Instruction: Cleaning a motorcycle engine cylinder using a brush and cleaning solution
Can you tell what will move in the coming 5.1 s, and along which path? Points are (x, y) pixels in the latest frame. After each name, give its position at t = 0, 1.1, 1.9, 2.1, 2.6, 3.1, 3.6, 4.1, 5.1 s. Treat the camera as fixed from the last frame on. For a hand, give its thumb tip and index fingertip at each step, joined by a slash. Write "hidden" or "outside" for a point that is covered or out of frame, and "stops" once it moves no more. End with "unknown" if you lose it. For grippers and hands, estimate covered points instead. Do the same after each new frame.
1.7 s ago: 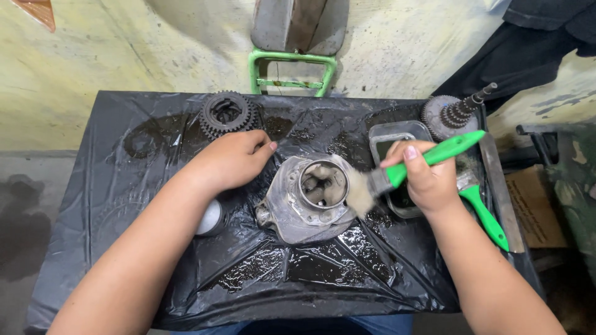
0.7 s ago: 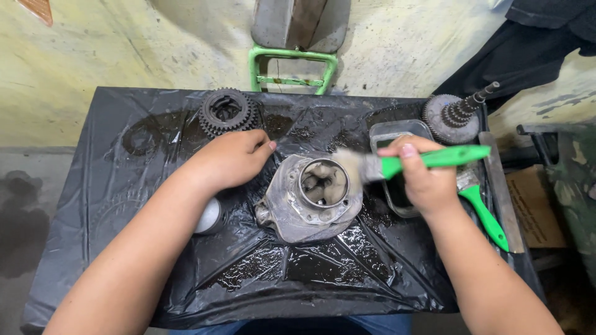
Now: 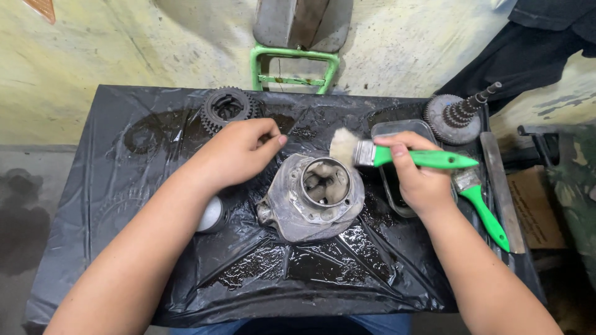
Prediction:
green-handled paintbrush with pale bristles: (402, 156) (411, 154) (406, 154) (413, 162) (410, 157) (413, 137) (377, 148) (356, 151) (347, 143)
left hand: (280, 140)/(277, 147) (262, 101)/(281, 137) (274, 116)/(290, 118) (273, 117)/(289, 118) (273, 117)/(291, 118) (273, 117)/(289, 119) (273, 118)/(289, 120) (270, 118)/(287, 120) (267, 110)/(282, 111)
right hand: (394, 143)/(378, 142) (410, 135)/(391, 148) (401, 140)/(384, 146) (411, 141)/(392, 162) (406, 138)/(386, 148) (414, 126)/(416, 128) (398, 133)/(371, 137) (361, 151)/(356, 146) (353, 141)/(345, 137)

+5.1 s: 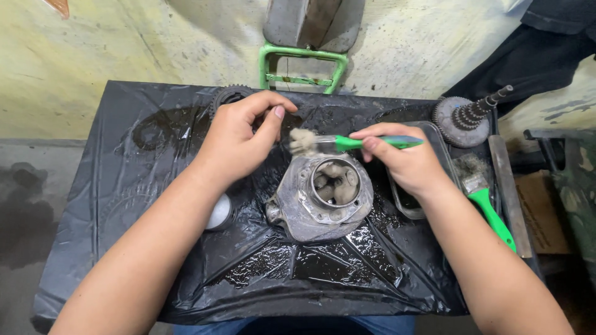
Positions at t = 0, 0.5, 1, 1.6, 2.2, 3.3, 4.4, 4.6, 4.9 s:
green-handled paintbrush with pale bristles: (357, 143) (404, 120) (372, 120) (353, 125) (364, 123) (373, 117) (370, 120) (364, 123) (356, 128)
right hand: (362, 141)/(355, 138) (418, 99)/(402, 110) (374, 90)/(367, 109) (356, 99)/(348, 115) (370, 98)/(362, 112) (373, 83)/(365, 105) (375, 87)/(362, 109) (367, 94)/(356, 113) (357, 104)/(347, 119)

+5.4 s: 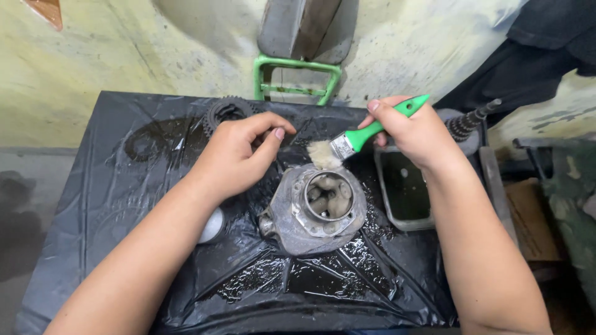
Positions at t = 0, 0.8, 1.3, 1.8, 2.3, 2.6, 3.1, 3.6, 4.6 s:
green-handled paintbrush with pale bristles: (367, 133) (368, 131) (347, 139) (349, 139) (361, 132) (363, 133) (356, 126) (366, 128) (366, 147)
left hand: (276, 130)/(290, 131) (276, 130)/(290, 132) (278, 131)/(292, 133) (278, 131)/(291, 132) (279, 131)/(291, 133) (280, 133)/(292, 135) (280, 133)/(292, 136) (276, 130)/(290, 133) (268, 119)/(280, 120)
right hand: (371, 105)/(362, 121) (371, 103)/(363, 118) (348, 120)/(339, 129) (355, 121)/(344, 132) (363, 104)/(354, 122) (367, 102)/(357, 123) (362, 102)/(348, 115) (370, 101)/(358, 117) (371, 138)/(354, 143)

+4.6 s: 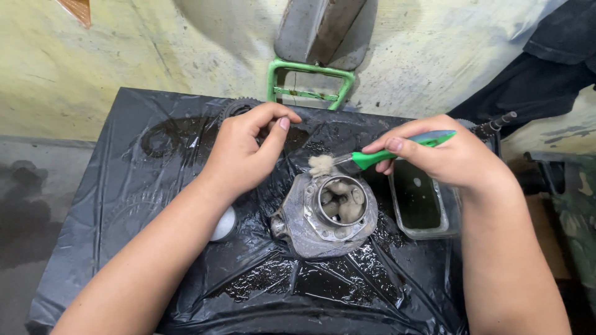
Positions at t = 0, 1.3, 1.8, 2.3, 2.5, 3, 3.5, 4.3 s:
green-handled paintbrush with pale bristles: (382, 154) (404, 150) (387, 142) (380, 135) (372, 142) (395, 137) (377, 144) (379, 144)
right hand: (388, 146)/(369, 150) (406, 120)/(393, 145) (392, 111)/(382, 137) (390, 105)/(376, 134) (378, 110)/(370, 136) (401, 101)/(387, 127) (386, 112)/(372, 137) (384, 113)/(375, 143)

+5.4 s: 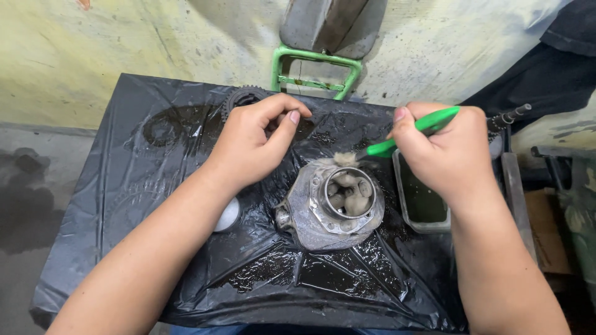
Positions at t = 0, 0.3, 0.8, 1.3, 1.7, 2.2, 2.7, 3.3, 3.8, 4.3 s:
green-handled paintbrush with pale bristles: (397, 141) (407, 144) (405, 141) (420, 171) (372, 239) (369, 247) (379, 243) (370, 254) (371, 251) (386, 236)
right hand: (401, 114)/(396, 145) (408, 114)/(434, 149) (409, 115)/(399, 141) (407, 145)/(421, 176) (357, 241)/(352, 242) (351, 247)/(370, 257) (360, 235)/(403, 256) (349, 262)/(348, 260) (353, 262)/(359, 261) (367, 236)/(388, 244)

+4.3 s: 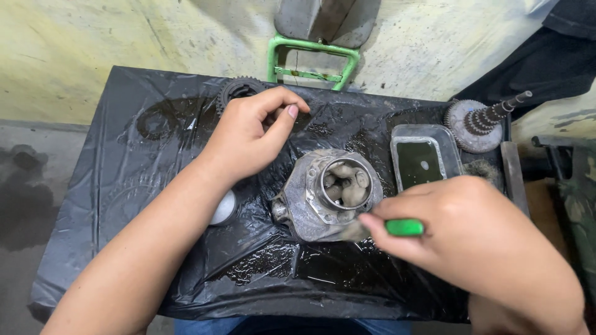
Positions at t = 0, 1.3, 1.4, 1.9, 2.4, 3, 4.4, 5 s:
green-handled paintbrush with pale bristles: (384, 228) (367, 245) (370, 242) (382, 240) (404, 225) (423, 198) (455, 192) (423, 147)
left hand: (293, 110)/(306, 113) (294, 112)/(307, 113) (294, 113)/(308, 114) (296, 116)/(308, 118) (297, 119)/(310, 120) stops
right hand: (365, 228)/(386, 236) (347, 249)/(366, 251) (346, 242)/(378, 251) (362, 250)/(365, 246) (378, 230)/(390, 235) (398, 198)/(407, 205) (458, 184)/(436, 191) (428, 109)/(407, 135)

